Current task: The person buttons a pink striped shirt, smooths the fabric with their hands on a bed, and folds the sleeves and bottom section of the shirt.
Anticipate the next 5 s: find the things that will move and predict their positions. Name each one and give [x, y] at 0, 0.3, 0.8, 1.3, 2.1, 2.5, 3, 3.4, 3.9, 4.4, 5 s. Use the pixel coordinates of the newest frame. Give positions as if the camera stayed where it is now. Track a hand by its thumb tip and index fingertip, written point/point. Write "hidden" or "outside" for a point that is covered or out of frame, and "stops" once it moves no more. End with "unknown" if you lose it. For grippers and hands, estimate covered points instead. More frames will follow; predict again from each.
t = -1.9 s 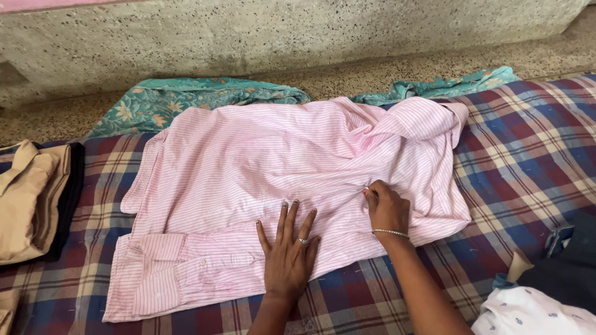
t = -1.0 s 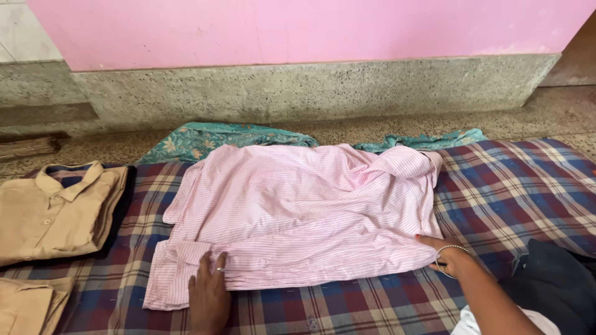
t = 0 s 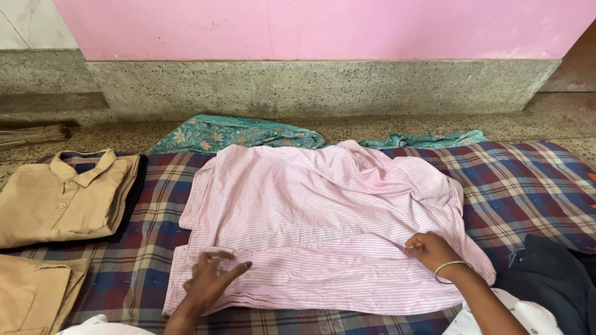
left hand: [246, 270]/[233, 267] [214, 269]/[195, 252] [197, 250]/[193, 249] [200, 253]/[196, 255] [214, 241]/[225, 245] [210, 244]/[218, 246] [223, 246]/[233, 256] [215, 257]/[210, 255] [230, 321]/[206, 278] [202, 292]/[193, 285] [191, 242]/[207, 239]
right hand: [406, 253]/[409, 251] [399, 250]/[405, 248] [405, 233]/[411, 233] [396, 245]/[401, 248] [421, 241]/[423, 246] [420, 233]/[421, 234] [406, 277]/[411, 299] [429, 264]/[412, 236] [427, 287]/[432, 267] [440, 292]/[444, 292] [411, 288]/[407, 267]

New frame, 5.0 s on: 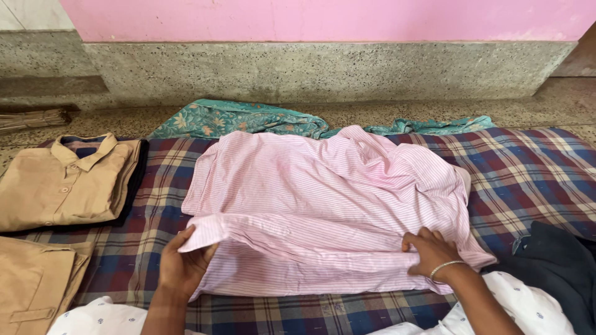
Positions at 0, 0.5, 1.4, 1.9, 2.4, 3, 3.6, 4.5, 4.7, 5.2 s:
left hand: [190, 228]/[207, 225] [188, 227]/[200, 221] [232, 254]/[220, 262] [216, 241]/[198, 238] [277, 268]/[267, 240] [269, 263]/[259, 237] [280, 283]/[265, 244] stops
right hand: [413, 275]/[408, 254] [447, 226]/[447, 233] [434, 230]/[437, 240] [425, 232]/[426, 240] [353, 256]/[356, 239] [372, 238]/[377, 225] [430, 249]/[430, 248] [450, 242]/[456, 244] [452, 237]/[454, 236] [431, 250]/[431, 250]

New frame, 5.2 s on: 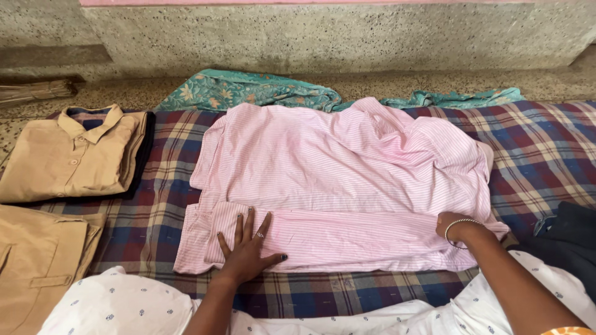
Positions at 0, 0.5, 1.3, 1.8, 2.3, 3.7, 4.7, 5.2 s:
pink striped shirt: [339, 188] [338, 189] [337, 190] [340, 186] [343, 194] [350, 189] [352, 192] [349, 187]
left hand: [287, 259]/[269, 215] [287, 260]/[269, 215] [273, 275]/[271, 217] [238, 244]/[238, 214] [217, 205]/[206, 202] [218, 153]/[207, 155] [203, 125]/[198, 121] [206, 104]/[199, 101]
right hand: [441, 227]/[441, 227] [454, 255]/[458, 242] [393, 264]/[400, 240] [375, 260]/[372, 252] [337, 240]/[335, 240] [284, 204]/[296, 184] [286, 216]/[298, 193] [286, 211]/[298, 189]

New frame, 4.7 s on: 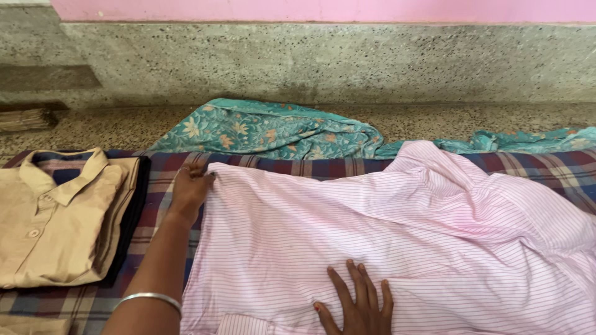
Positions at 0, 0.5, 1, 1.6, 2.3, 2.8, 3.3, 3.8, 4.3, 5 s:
pink striped shirt: [396, 258] [396, 257] [393, 262] [393, 262] [393, 262] [393, 262] [389, 274] [388, 282] [390, 296] [373, 278]
left hand: [211, 173]/[204, 166] [217, 150]/[206, 145] [180, 157]/[166, 148] [232, 225]/[212, 206] [339, 306]/[330, 266] outside outside outside outside/[347, 287] outside/[340, 270]
right hand: [320, 306]/[333, 269] [320, 301]/[333, 265] [321, 300]/[334, 263] [320, 302]/[335, 266] [330, 321]/[339, 273] outside/[422, 319] outside outside outside [539, 235]/[539, 228]

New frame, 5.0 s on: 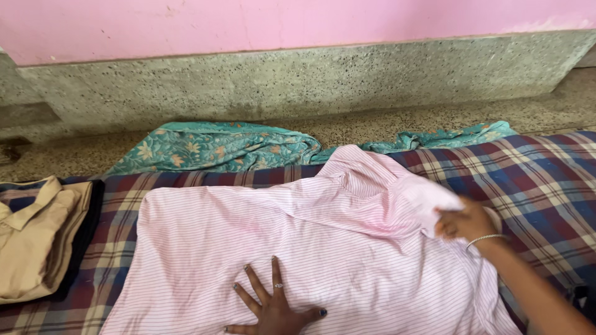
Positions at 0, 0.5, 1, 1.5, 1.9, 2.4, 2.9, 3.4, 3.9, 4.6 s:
right hand: [441, 209]/[446, 204] [425, 215]/[430, 196] [389, 252]/[404, 221] [315, 289]/[319, 249] [392, 243]/[416, 220] [318, 284]/[326, 244] [463, 272]/[479, 283] [492, 274]/[496, 274] [505, 302]/[504, 290] [511, 272]/[512, 267]

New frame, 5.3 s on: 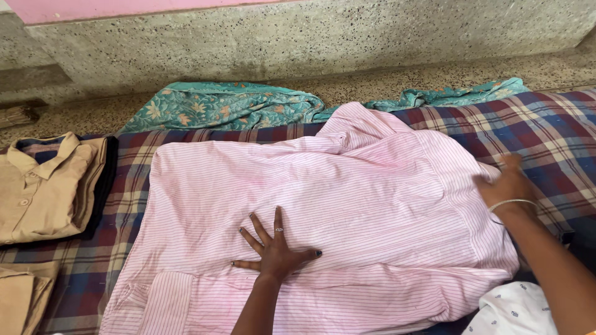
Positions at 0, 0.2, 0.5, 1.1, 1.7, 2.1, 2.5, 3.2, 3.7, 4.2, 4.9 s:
pink striped shirt: [315, 224] [317, 225] [317, 224] [317, 224] [310, 223] [316, 222] [313, 240] [317, 230] [317, 230] [317, 230] [318, 215]
left hand: [322, 256]/[277, 208] [322, 254]/[278, 208] [323, 255]/[277, 208] [307, 272]/[273, 216] [219, 330]/[232, 293] [222, 328]/[223, 324] outside [287, 249]/[275, 218] [195, 223]/[177, 201] [247, 207]/[235, 187] [266, 202]/[251, 177]
right hand: [474, 180]/[501, 161] [380, 197]/[388, 168] [331, 242]/[322, 211] [349, 277]/[347, 223] [384, 312]/[364, 285] [401, 322]/[393, 309] outside/[393, 334] [317, 273]/[320, 239] [315, 237]/[321, 207] [307, 221]/[316, 190] [360, 144]/[368, 133]

